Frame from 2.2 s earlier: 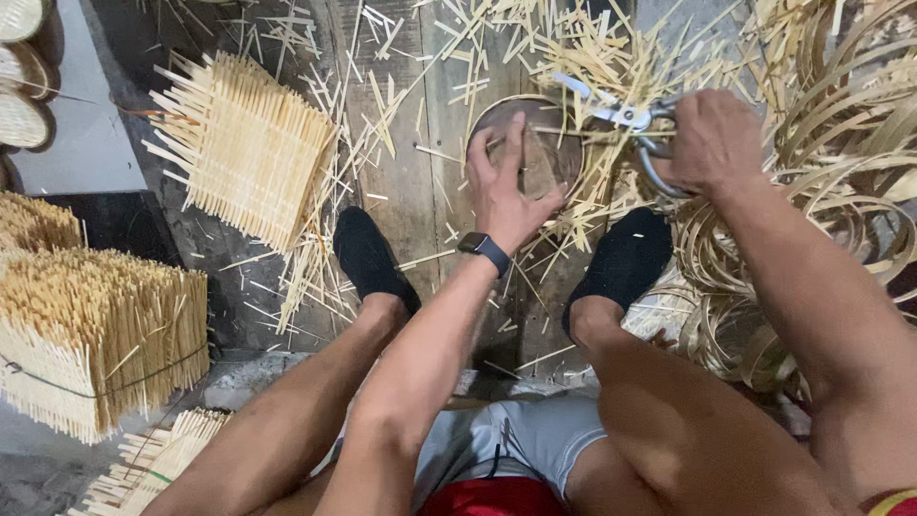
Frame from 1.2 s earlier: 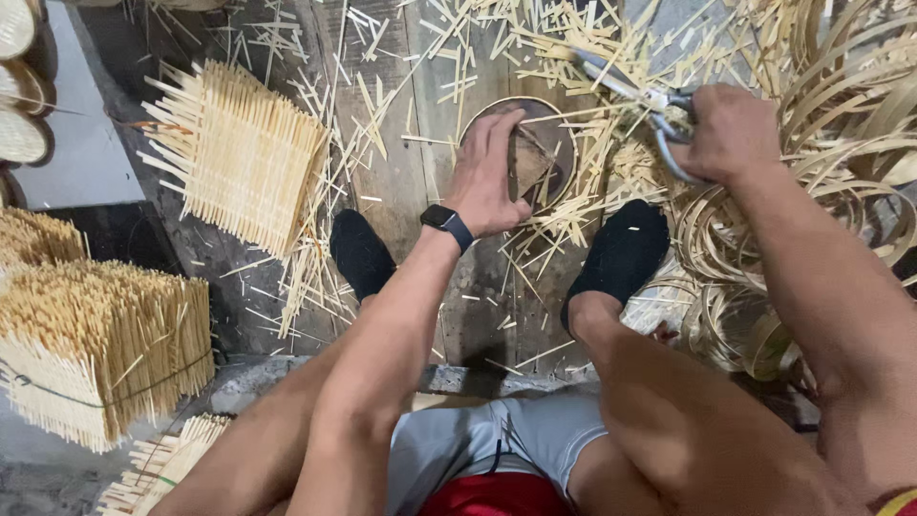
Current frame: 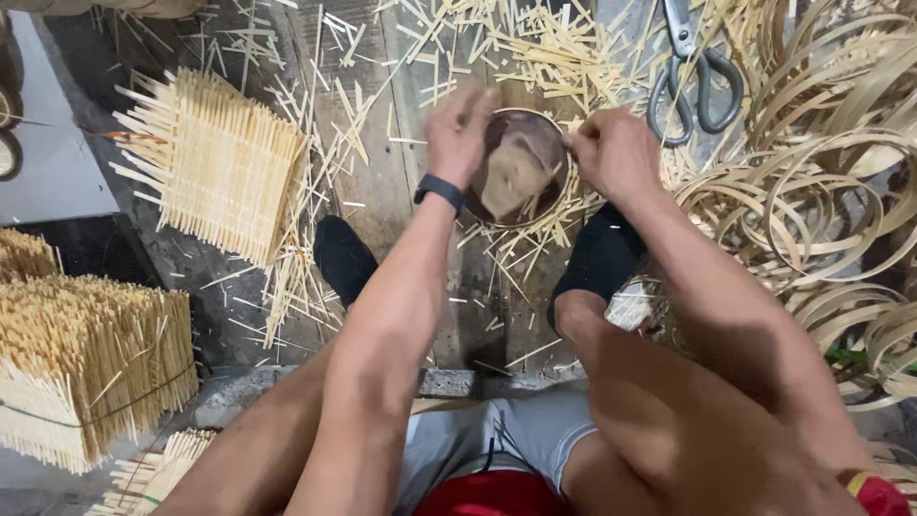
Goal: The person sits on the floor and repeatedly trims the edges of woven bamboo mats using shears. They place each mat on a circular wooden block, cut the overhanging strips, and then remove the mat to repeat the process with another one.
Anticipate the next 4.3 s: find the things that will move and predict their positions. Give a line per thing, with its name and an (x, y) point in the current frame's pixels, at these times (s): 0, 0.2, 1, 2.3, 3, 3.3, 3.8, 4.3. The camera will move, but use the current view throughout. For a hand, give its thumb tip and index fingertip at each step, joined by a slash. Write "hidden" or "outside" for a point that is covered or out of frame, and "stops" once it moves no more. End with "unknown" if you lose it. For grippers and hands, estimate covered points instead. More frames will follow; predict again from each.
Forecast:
large metal shears: (688, 60) (688, 60) (688, 60) (610, 117) (714, 31) stops
round wooden block: (516, 166) (515, 167) (512, 156) (484, 167) (522, 164) (524, 171) (606, 151) (513, 159)
round woven bamboo tray: (516, 166) (515, 167) (512, 156) (484, 168) (501, 145) (476, 154) (441, 117) hidden
left hand: (487, 101)/(477, 91) (459, 161)/(454, 164) (482, 193)/(489, 191) (441, 174)/(442, 177) (499, 148)/(485, 110) (423, 118)/(439, 117) (412, 158)/(406, 154) (469, 124)/(478, 132)
right hand: (562, 145)/(586, 140) (566, 170)/(580, 177) (552, 178)/(556, 189) (634, 135)/(650, 130) (507, 202)/(553, 139) (531, 198)/(559, 143) (646, 170)/(646, 114) (567, 133)/(536, 133)

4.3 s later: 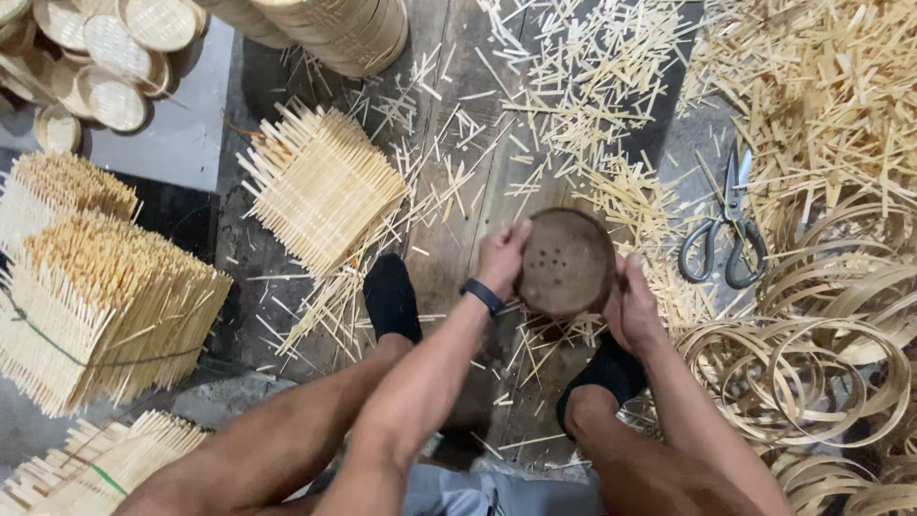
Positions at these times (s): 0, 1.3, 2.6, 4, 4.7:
woven bamboo mat: (324, 189) (549, 253) (569, 267) stops
bamboo hoop: hidden hidden outside (633, 279) (575, 267)
left hand: (533, 227)/(533, 236) (535, 319)/(542, 290) (403, 177)/(366, 159) (522, 248)/(563, 248) (503, 197)/(500, 220)
right hand: (621, 255)/(591, 250) (590, 260)/(595, 247) (841, 367)/(842, 384) (765, 285)/(726, 274) (651, 282)/(655, 269)

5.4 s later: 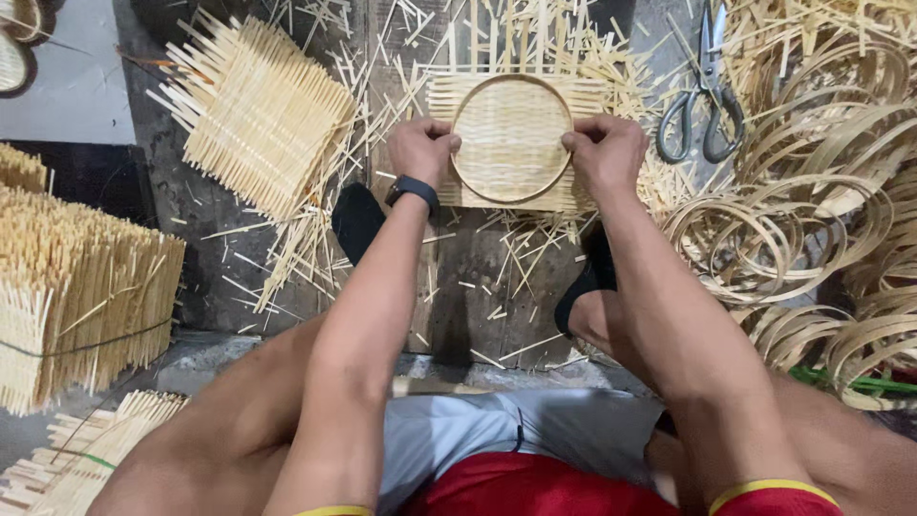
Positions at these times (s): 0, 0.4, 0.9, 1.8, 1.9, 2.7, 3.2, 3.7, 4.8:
large metal shears: (706, 86) (706, 86) (706, 86) (706, 86) (706, 86) (706, 86) (706, 86) (706, 86) (615, 135)
round wooden block: hidden hidden hidden hidden hidden hidden hidden (536, 159) (549, 146)
woven bamboo mat: (513, 140) (513, 140) (513, 140) (519, 114) (519, 101) (518, 107) (523, 138) (554, 161) (561, 117)
left hand: (454, 140)/(447, 128) (456, 140)/(448, 131) (460, 143)/(454, 136) (510, 73)/(509, 54) (508, 72)/(508, 51) (509, 71)/(503, 83) (527, 109)/(505, 85) (518, 231)/(539, 213) (564, 187)/(536, 112)
right hand: (569, 135)/(576, 124) (574, 132)/(580, 123) (581, 147)/(587, 140) (491, 194)/(490, 140) (504, 171)/(515, 145) (528, 75)/(525, 73) (653, 21)/(634, 34) (686, 177)/(690, 178) (629, 160)/(657, 146)

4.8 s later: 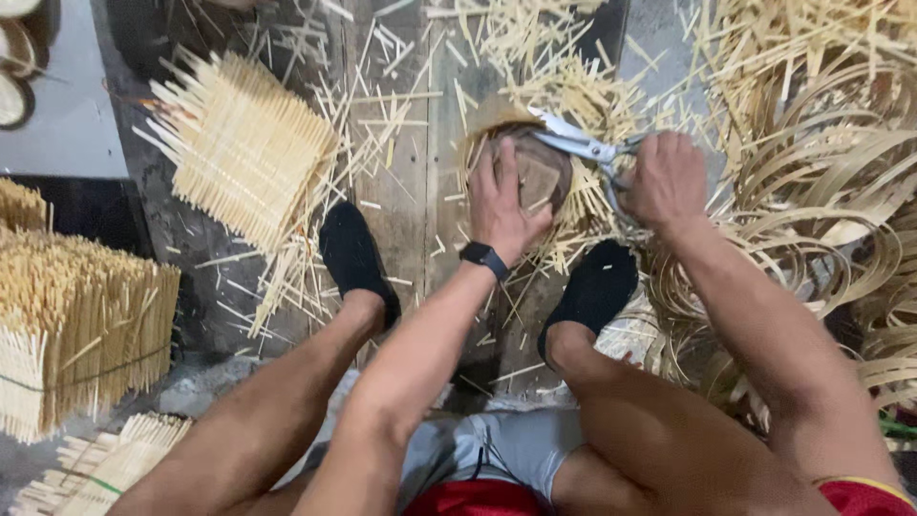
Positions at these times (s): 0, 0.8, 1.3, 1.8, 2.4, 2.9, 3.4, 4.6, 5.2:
large metal shears: (602, 151) (600, 159) (609, 162) (620, 155) (608, 161) (596, 162) stops
round wooden block: (524, 172) (519, 179) (517, 179) (516, 181) (514, 178) (514, 182) (507, 181) (509, 189) (510, 188)
woven bamboo mat: (519, 161) (517, 176) (514, 173) (516, 181) (513, 178) (514, 180) (507, 179) hidden hidden
left hand: (544, 211)/(506, 139) (520, 224)/(530, 141) (525, 217)/(496, 146) (507, 224)/(516, 149) (540, 214)/(489, 140) (525, 227)/(505, 141) (530, 222)/(496, 147) (532, 239)/(541, 180) (539, 239)/(545, 176)
right hand: (621, 175)/(652, 159) (612, 181)/(649, 171) (626, 176)/(656, 165) (639, 170)/(668, 169) (619, 190)/(660, 174) (611, 178)/(645, 168) (614, 179)/(652, 172) (609, 183)/(642, 158) (628, 175)/(654, 171)

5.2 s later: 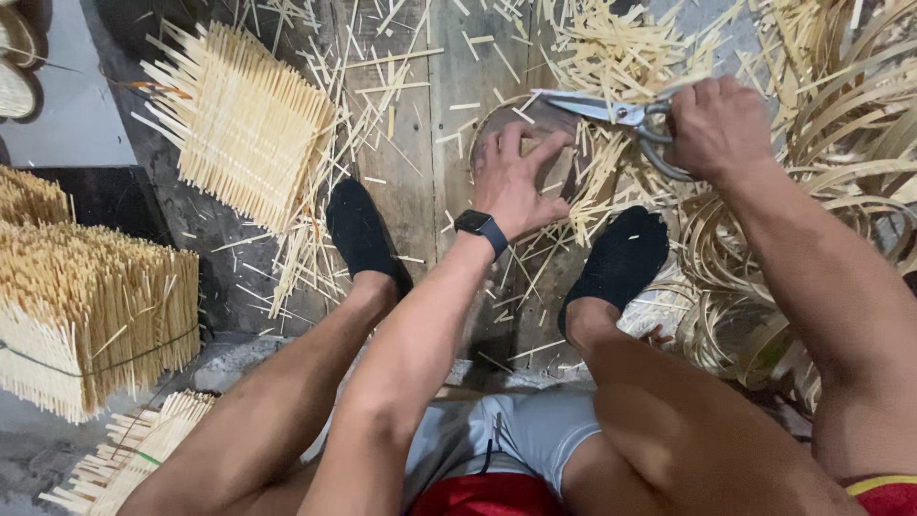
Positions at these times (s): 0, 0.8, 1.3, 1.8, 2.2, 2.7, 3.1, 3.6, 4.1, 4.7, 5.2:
large metal shears: (630, 115) (764, 38) stops
round wooden block: (526, 155) (535, 164) (557, 171) (559, 169) (557, 161) (550, 161) (565, 175) (652, 166) (610, 180) (520, 138) (524, 134)
woven bamboo mat: hidden hidden hidden hidden hidden hidden (529, 158) (472, 165) hidden hidden hidden
bamboo hoop: (526, 155) (535, 164) (558, 169) (559, 170) (558, 161) (547, 160) (529, 158) (472, 165) hidden hidden hidden
woven bamboo mat: (251, 128) (251, 128) (251, 128) (251, 128) (251, 128) (251, 128) (251, 128) (251, 128) (251, 128) (251, 128) (196, 72)
left hand: (560, 211)/(566, 138) (506, 131)/(489, 121) (534, 132)/(529, 113) (511, 194)/(514, 194) (512, 197)/(509, 194) (503, 194)/(491, 174) (496, 146)/(506, 156) (423, 174)/(424, 178) (460, 97)/(481, 105) (316, 160)/(257, 106) (178, 134)/(179, 128)
right hand: (668, 127)/(700, 119) (697, 112)/(783, 58) (607, 130)/(609, 130) (615, 188)/(614, 186) (608, 182)/(614, 187) (605, 190)/(635, 155) (573, 196)/(592, 162) (684, 189)/(672, 154) (638, 198)/(622, 168) (587, 170)/(580, 173) (623, 171)/(608, 176)

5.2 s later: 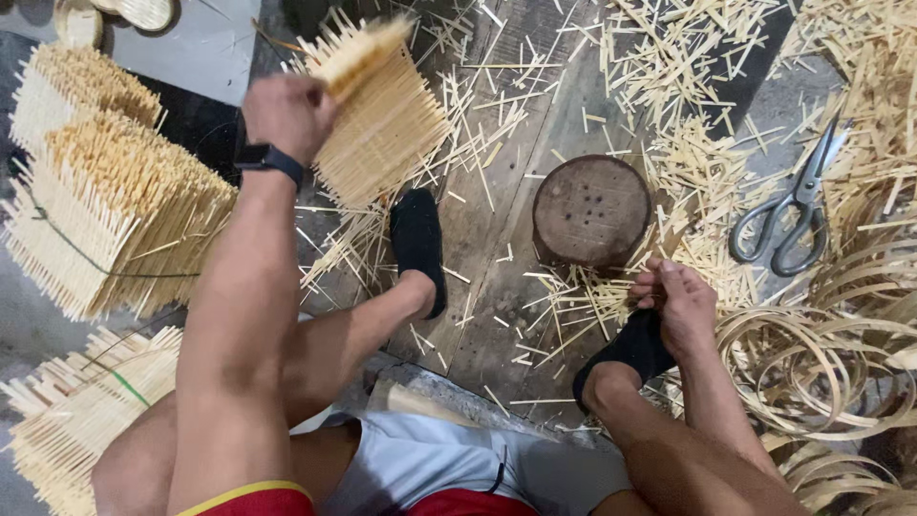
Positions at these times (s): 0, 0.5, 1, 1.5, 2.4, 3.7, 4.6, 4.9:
woven bamboo mat: (358, 60) (389, 111) (367, 66) (604, 220) (596, 213) stops
bamboo hoop: hidden hidden hidden hidden hidden outside (683, 431) (671, 415)
left hand: (323, 98)/(324, 94) (422, 184)/(383, 134) (357, 113)/(369, 83) (562, 292)/(590, 256) (492, 177)/(467, 153) (481, 153)/(458, 132) (696, 228)/(678, 334) (657, 224)/(631, 312)
right hand: (667, 264)/(651, 266) (660, 271)/(643, 273) (666, 263)/(648, 267) (643, 227)/(652, 217) (856, 304)/(887, 303) outside (667, 350)/(695, 328) (671, 315)/(686, 323)

